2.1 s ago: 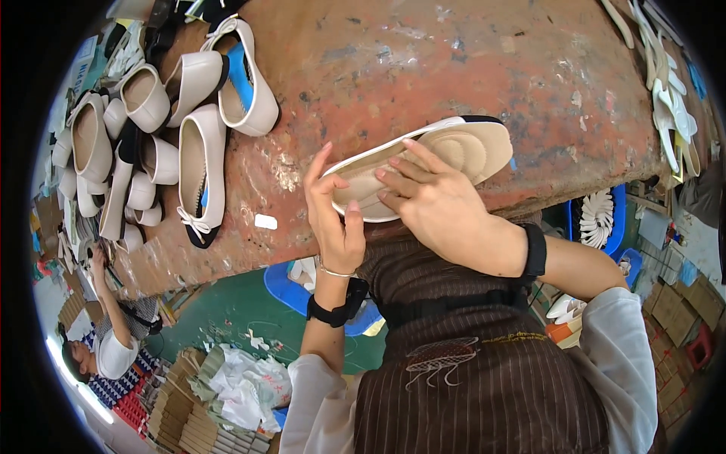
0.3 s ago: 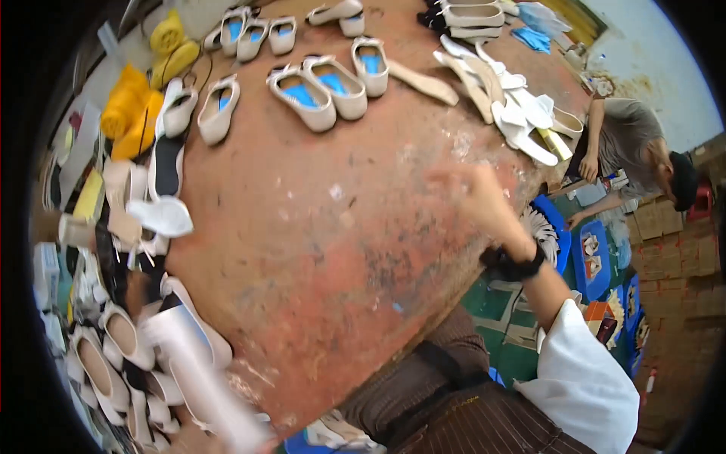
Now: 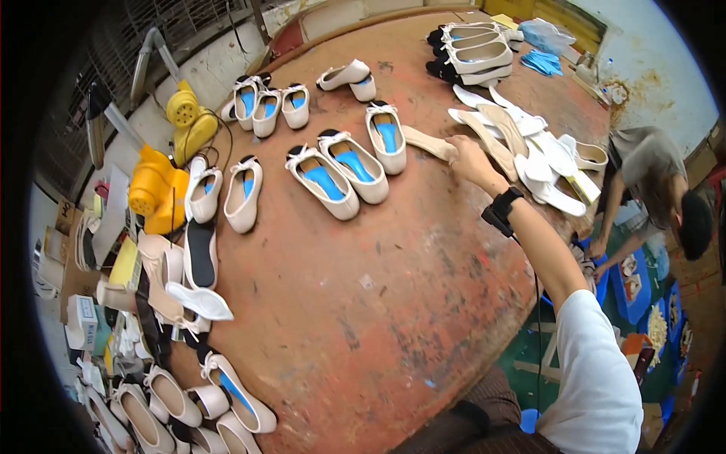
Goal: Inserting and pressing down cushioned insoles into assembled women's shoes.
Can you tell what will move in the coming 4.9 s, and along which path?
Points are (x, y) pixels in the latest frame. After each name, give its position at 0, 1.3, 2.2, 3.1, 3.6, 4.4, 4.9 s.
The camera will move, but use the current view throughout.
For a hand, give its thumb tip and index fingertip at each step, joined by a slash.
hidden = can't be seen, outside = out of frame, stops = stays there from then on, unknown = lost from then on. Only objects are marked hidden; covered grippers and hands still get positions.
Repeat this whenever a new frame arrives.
cream ballet flat with black toe: (386, 136) (344, 356) (347, 424) (344, 430) (361, 402) (360, 402) hidden
beige and white cushioned insole: (431, 144) (430, 341) (353, 423) (343, 433) (363, 439) hidden hidden
left hand: (119, 424)/(106, 414) (337, 402)/(325, 405) outside (363, 445)/(328, 440) (416, 434)/(407, 426) (420, 433)/(410, 427) (161, 430)/(145, 422)
right hand: (449, 155)/(448, 142) (460, 330)/(443, 313) (366, 446)/(346, 441) (367, 425)/(351, 422) (388, 420)/(376, 409) (364, 401)/(353, 384) (484, 150)/(494, 136)

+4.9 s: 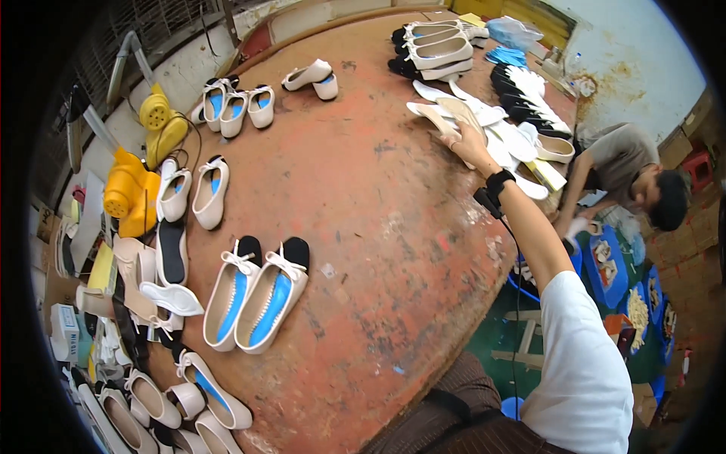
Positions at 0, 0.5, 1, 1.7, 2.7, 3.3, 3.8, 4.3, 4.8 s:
cream ballet flat with black toe: (273, 295) (273, 295) (273, 295) (292, 345) (333, 411) (333, 405) (335, 378) (339, 379) (334, 390)
beige and white cushioned insole: hidden (392, 212) (406, 326) (455, 313) (340, 408) (335, 405) (350, 417) (333, 396) (327, 403)
beige and white cushioned insole: (462, 116) (391, 183) (399, 286) (405, 248) stops
beige and white cushioned insole: hidden (349, 179) (346, 277) (339, 269) stops
beige and white cushioned insole: hidden hidden (382, 307) (395, 278) stops
left hand: (145, 435)/(129, 428) (264, 365)/(243, 336) (402, 354)/(376, 312) (305, 396)/(292, 397) outside/(269, 446) (312, 444)/(301, 439) (394, 428)/(381, 420) (394, 427)/(380, 417) (389, 438)/(379, 430)
right hand: (443, 141)/(454, 128) (417, 215)/(401, 196) (412, 344)/(396, 312) (457, 295)/(436, 297) (338, 448)/(322, 441) (349, 425)/(333, 426) (356, 415)/(336, 407) (336, 402)/(311, 387) (343, 401)/(314, 391)

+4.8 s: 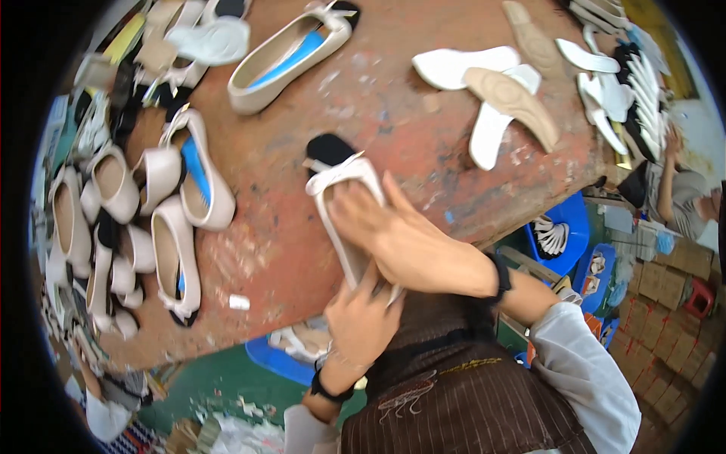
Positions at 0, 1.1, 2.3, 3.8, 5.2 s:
cream ballet flat with black toe: (293, 58) (293, 58) (277, 73) (333, 235) (349, 199)
beige and white cushioned insole: (513, 106) (626, 110) (463, 214) (344, 228) (348, 220)
left hand: (391, 302)/(385, 288) (483, 152)/(476, 104) (264, 116)/(245, 111) (305, 289)/(275, 256) (389, 284)/(381, 268)
right hand: (375, 227)/(346, 197) (642, 156)/(637, 132) (488, 160)/(444, 161) (317, 301)/(294, 284) (352, 223)/(325, 182)

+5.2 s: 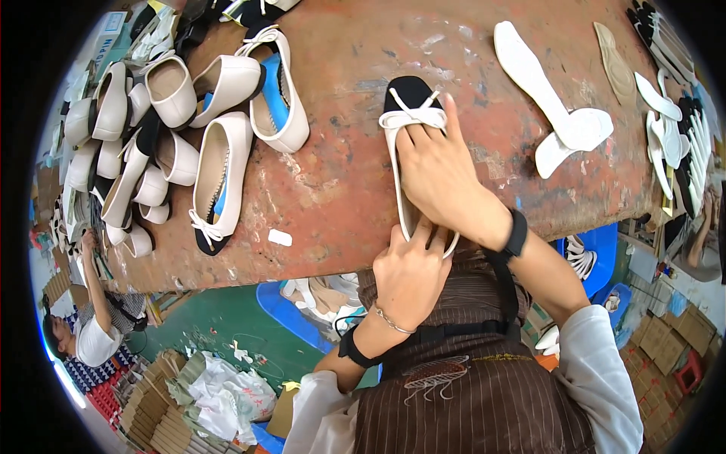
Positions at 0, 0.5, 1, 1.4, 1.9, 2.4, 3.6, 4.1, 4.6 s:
cream ballet flat with black toe: (419, 162) (366, 176) hidden hidden hidden hidden hidden hidden hidden
cream ballet flat with black toe: outside outside outside outside (426, 105) (395, 182) (403, 185) (426, 160) (428, 161)
cream ballet flat with black toe: outside outside outside outside (369, 44) stops
beige and white cushioned insole: (422, 179) (358, 175) hidden hidden hidden hidden hidden hidden hidden
beige and white cushioned insole: (533, 79) (533, 79) (607, 78) (635, 151) (593, 139) (441, 173) (421, 182) (441, 208) (429, 166)
left hand: (444, 255)/(441, 236) (367, 285)/(358, 261) unknown
right hand: (425, 183)/(407, 135) (495, 150)/(479, 131) (615, 111)/(623, 90) (652, 147)/(634, 137) (617, 119)/(586, 114) (418, 222)/(395, 212) (413, 223)/(392, 216) (453, 214)/(448, 186) (437, 181)/(428, 142)

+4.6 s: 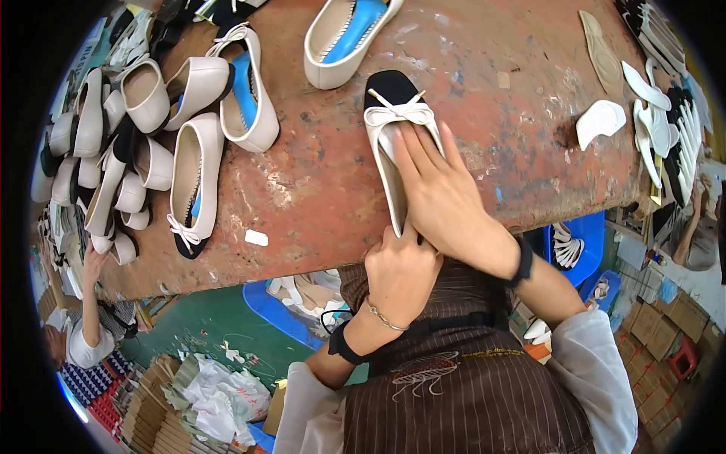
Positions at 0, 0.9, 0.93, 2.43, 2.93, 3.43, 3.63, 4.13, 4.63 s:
cream ballet flat with black toe: (403, 153) (181, 169) (133, 173) hidden hidden hidden hidden hidden hidden
cream ballet flat with black toe: (348, 40) (348, 40) (348, 40) (380, 202) (385, 194) (416, 157) (420, 152) (419, 156) (435, 156)
beige and white cushioned insole: (600, 123) (593, 126) (589, 130) (404, 198) (406, 195) (426, 159) (434, 177) (422, 170) (435, 162)
left hand: (435, 253)/(425, 233) (227, 297)/(201, 264) (175, 293)/(141, 257) (380, 260)/(287, 198) (332, 221)/(328, 201) (441, 250)/(429, 218) (435, 250)/(431, 223) (440, 252)/(435, 227) (438, 256)/(439, 227)
right hand: (412, 174)/(401, 135) (578, 157)/(575, 117) (596, 149)/(598, 108) (370, 235)/(350, 217) (385, 236)/(365, 214) (434, 156)/(434, 133) (432, 201)/(427, 176) (425, 172)/(415, 132) (425, 161)/(423, 113)

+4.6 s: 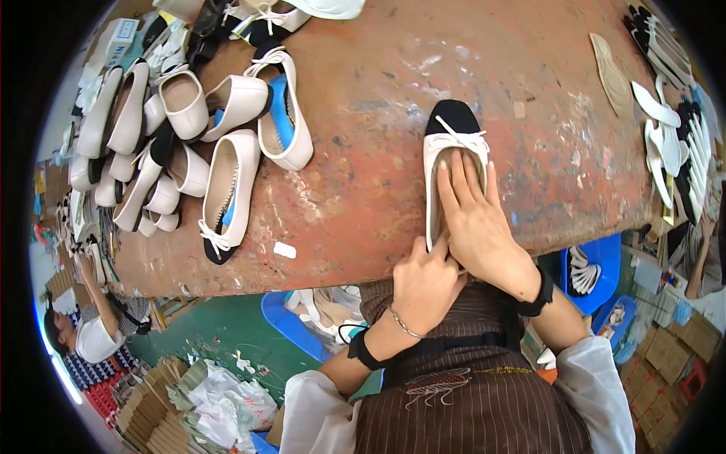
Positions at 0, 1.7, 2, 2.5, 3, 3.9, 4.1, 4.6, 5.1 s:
cream ballet flat with black toe: hidden outside outside (367, 5) (374, 5) stops
cream ballet flat with black toe: hidden outside outside (405, 37) (413, 31) stops
cream ballet flat with black toe: hidden outside outside (445, 73) (451, 66) stops
cream ballet flat with black toe: hidden hidden outside (524, 13) stops
cream ballet flat with black toe: hidden outside outside outside outside outside outside outside (558, 62)
beige and white cushioned insole: (610, 75) outside outside outside hidden outside outside outside (558, 102)
left hand: (456, 276)/(457, 248) outside outside (380, 93)/(370, 67) (332, 201)/(298, 181) (338, 229)/(316, 227) (341, 234)/(326, 240) (341, 263)/(338, 275) (316, 225)/(283, 206)
right hand: (446, 187)/(446, 142) outside outside (566, 14)/outside unknown

